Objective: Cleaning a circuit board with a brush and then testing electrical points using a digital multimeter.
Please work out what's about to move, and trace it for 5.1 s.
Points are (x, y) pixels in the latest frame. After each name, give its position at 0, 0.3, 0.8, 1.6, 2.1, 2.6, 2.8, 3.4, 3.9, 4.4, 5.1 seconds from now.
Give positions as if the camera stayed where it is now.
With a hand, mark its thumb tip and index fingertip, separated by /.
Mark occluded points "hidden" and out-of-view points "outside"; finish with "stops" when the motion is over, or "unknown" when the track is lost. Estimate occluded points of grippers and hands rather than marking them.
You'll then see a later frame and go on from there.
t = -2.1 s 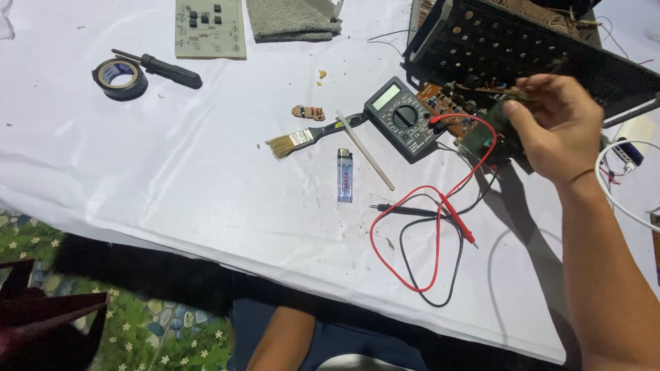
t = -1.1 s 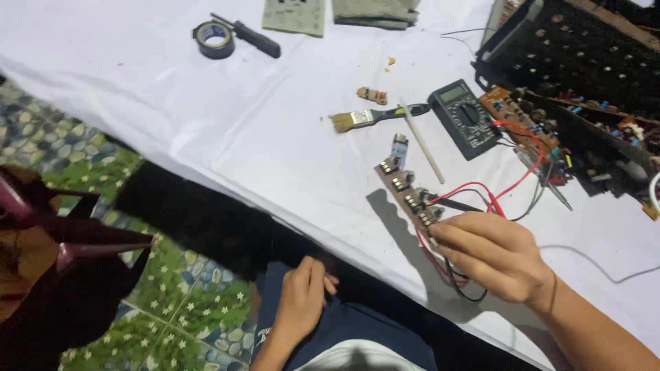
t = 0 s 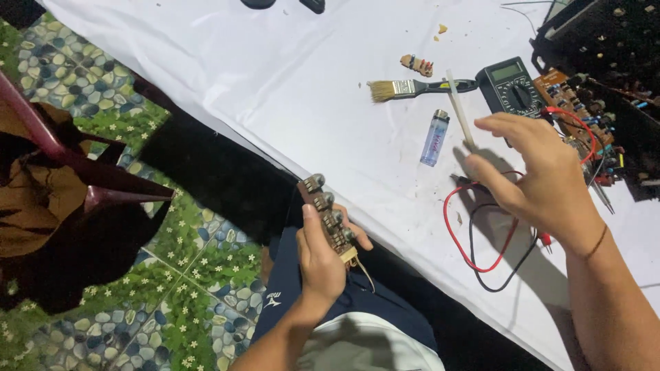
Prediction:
narrow circuit board with four knobs: (328, 217) (333, 209) (346, 167) (355, 100) (360, 100) (355, 97) (362, 98) (358, 92) (368, 122) (365, 120) (361, 100)
black-handled paintbrush: (421, 88) (421, 88) (419, 71) (443, 78) (417, 114) (428, 112) (418, 116) outside outside outside (369, 1)
left hand: (305, 210)/(353, 223) (307, 200)/(352, 216) (332, 158)/(358, 201) (336, 79)/(365, 133) (341, 82)/(367, 136) (342, 85)/(359, 138) (346, 84)/(361, 139) (343, 86)/(364, 128) (351, 110)/(368, 129) (351, 107)/(368, 132) (353, 119)/(367, 130)
right hand: (471, 169)/(477, 126) (474, 135)/(468, 104) (440, 79)/(444, 70) (452, 77)/(468, 60) (423, 119)/(420, 110) (435, 115)/(429, 108) (430, 120)/(423, 112) outside (279, 21)/(266, 4) (266, 13)/(264, 11) outside

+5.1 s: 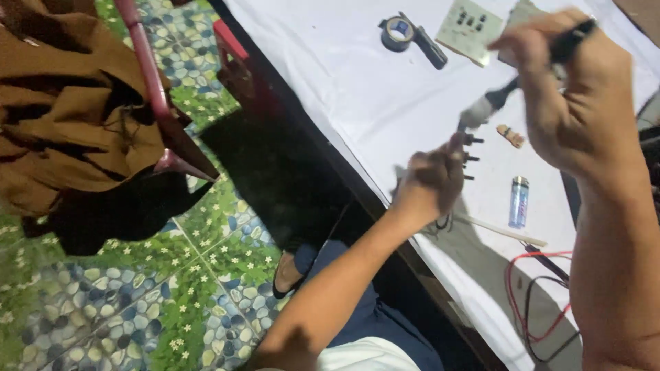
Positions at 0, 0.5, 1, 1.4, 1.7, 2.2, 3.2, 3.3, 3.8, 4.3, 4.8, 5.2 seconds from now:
narrow circuit board with four knobs: (465, 153) (474, 154) (470, 154) (470, 155) (470, 154) (462, 152) (442, 149) (444, 153) (432, 142) (439, 146) (431, 145) (452, 159)
black-handled paintbrush: (521, 80) (547, 156) (532, 178) (541, 186) (550, 194) (545, 176) (585, 175) (567, 174) (557, 201) (570, 169) (558, 201) (580, 183)
left hand: (454, 166)/(459, 180) (465, 136)/(468, 186) (463, 135)/(469, 180) (468, 141)/(477, 170) (466, 140)/(464, 180) (455, 133)/(467, 174) (433, 132)/(453, 159) (434, 133)/(451, 165) (439, 154)/(438, 154) (440, 153)/(433, 169) (430, 157)/(445, 146) (450, 137)/(451, 180)
right hand: (520, 39)/(502, 53) (557, 171)/(553, 160) (531, 188)/(530, 179) (557, 179)/(532, 185) (573, 177)/(540, 189) (556, 184)/(532, 187) (609, 175)/(573, 173) (589, 177)/(558, 171) (594, 183)/(550, 193) (590, 177)/(552, 172) (595, 182)/(552, 190) (623, 172)/(577, 178)

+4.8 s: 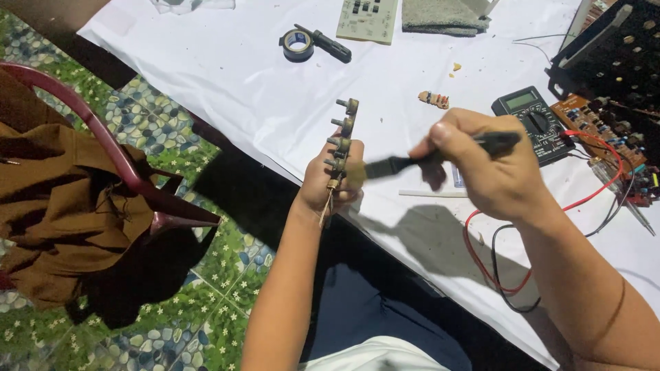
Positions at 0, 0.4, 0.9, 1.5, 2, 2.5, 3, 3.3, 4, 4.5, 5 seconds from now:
narrow circuit board with four knobs: (343, 140) (359, 147) (369, 151) (370, 150) (370, 149) (368, 150) (363, 147) (361, 144) (360, 145) (359, 147) (355, 150)
black-handled paintbrush: (421, 159) (434, 136) (437, 133) (443, 116) (453, 163) (439, 138) (446, 165) (447, 176) (446, 154) (437, 167) (438, 159)
left hand: (347, 151)/(356, 136) (348, 129)/(367, 165) (356, 134)/(373, 175) (357, 137)/(372, 181) (356, 136)/(380, 173) (355, 137)/(369, 181) (349, 134)/(380, 164) (345, 133)/(375, 167) (345, 136)/(369, 175) (347, 141)/(364, 182) (338, 141)/(368, 168)
right hand: (439, 132)/(416, 150) (456, 115)/(434, 132) (460, 116)/(440, 131) (462, 114)/(443, 124) (464, 135)/(451, 155) (449, 130)/(438, 141) (451, 141)/(444, 163) (449, 150)/(442, 173) (450, 143)/(440, 160) (444, 153)/(438, 172) (422, 140)/(417, 146)

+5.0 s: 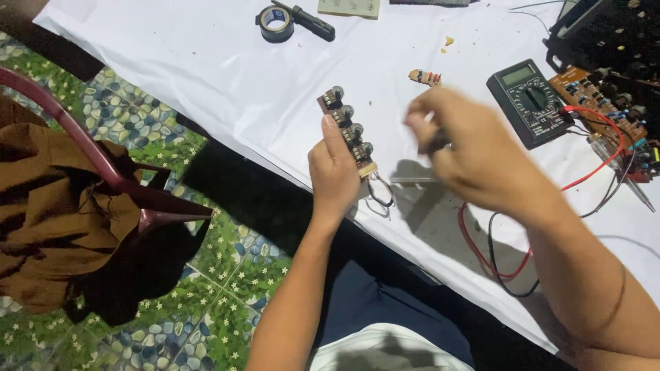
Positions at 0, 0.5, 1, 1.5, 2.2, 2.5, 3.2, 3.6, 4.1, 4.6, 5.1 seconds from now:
narrow circuit board with four knobs: (348, 131) (334, 130) (326, 129) (357, 142) (360, 152) (357, 152) (359, 151) (354, 152) (354, 147) (346, 139) (363, 143)
black-handled paintbrush: (437, 139) (385, 163) (395, 177) (443, 135) (460, 100) (420, 140) (415, 154) (432, 127) (461, 84) (478, 98) (459, 111)
left hand: (328, 122)/(362, 150) (325, 134)/(362, 127) (312, 121)/(329, 169) (337, 124)/(379, 177) (332, 122)/(400, 185) (340, 128)/(396, 186) (338, 128)/(397, 181) (334, 127)/(401, 182) (322, 125)/(400, 160) (367, 161)/(297, 144) (327, 259)/(319, 264)
right hand: (420, 119)/(414, 125) (369, 171)/(384, 153) (370, 172)/(360, 173) (475, 114)/(443, 124) (452, 94)/(462, 101) (420, 135)/(428, 138) (419, 142)/(426, 149) (429, 116)/(444, 126) (455, 71)/(470, 80) (464, 83)/(477, 87) (449, 170)/(446, 115)

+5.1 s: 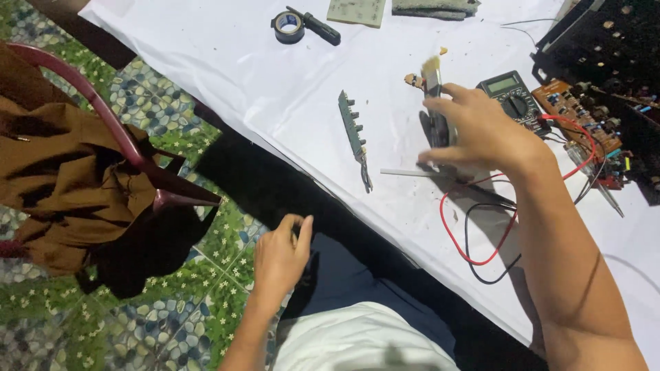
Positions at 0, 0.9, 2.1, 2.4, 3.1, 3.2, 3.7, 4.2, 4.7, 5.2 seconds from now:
narrow circuit board with four knobs: (352, 125) (351, 148) (375, 179) stops
black-handled paintbrush: (436, 103) (450, 123) stops
translucent glue stick: (425, 173) (425, 173) (425, 173) (425, 173) (425, 173) (425, 173) (440, 195) (468, 159) (469, 129) (465, 137)
left hand: (310, 223)/(303, 229) (302, 222)/(256, 204) (259, 193)/(247, 186) (265, 188)/(248, 177) (276, 196)/(250, 178) stops
right hand: (423, 154)/(427, 106) (379, 169)/(369, 142) (510, 209)/(517, 187) (534, 211)/(543, 193) (483, 219)/(486, 210) (484, 217)/(487, 209) (451, 192)/(452, 188) (477, 170)/(481, 161) (470, 126)/(475, 127) (484, 153)/(486, 143)

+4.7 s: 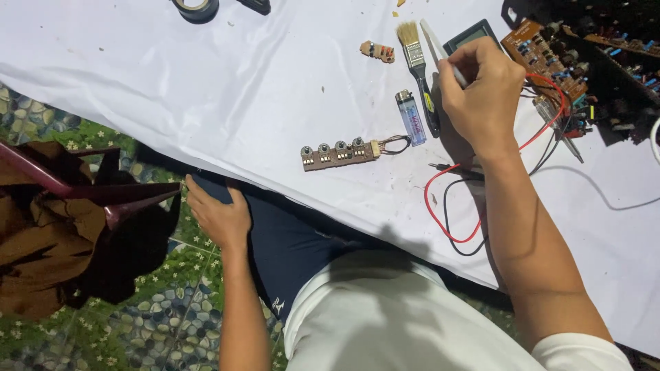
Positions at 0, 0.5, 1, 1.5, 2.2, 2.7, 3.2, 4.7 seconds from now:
red multimeter probe: (513, 181) (513, 181) (509, 176) (505, 171) (520, 183) (494, 173) (432, 235) (386, 171)
black multimeter probe: (459, 171) (459, 171) (459, 171) (459, 171) (459, 171) (469, 166) (389, 211) (309, 215)
left hand: (230, 187)/(188, 178) (228, 187)/(186, 177) (227, 185)/(185, 177) (226, 186)/(184, 176) (226, 187)/(184, 176) (225, 185)/(184, 176) (319, 222)/(308, 210) (291, 199)/(313, 216)
right hand: (447, 61)/(454, 64) (468, 101)/(470, 87) (477, 181)/(484, 166) (501, 177)/(506, 163) (515, 193)/(523, 178) (485, 179)/(482, 162) (422, 219)/(407, 208) (407, 154)/(396, 168)

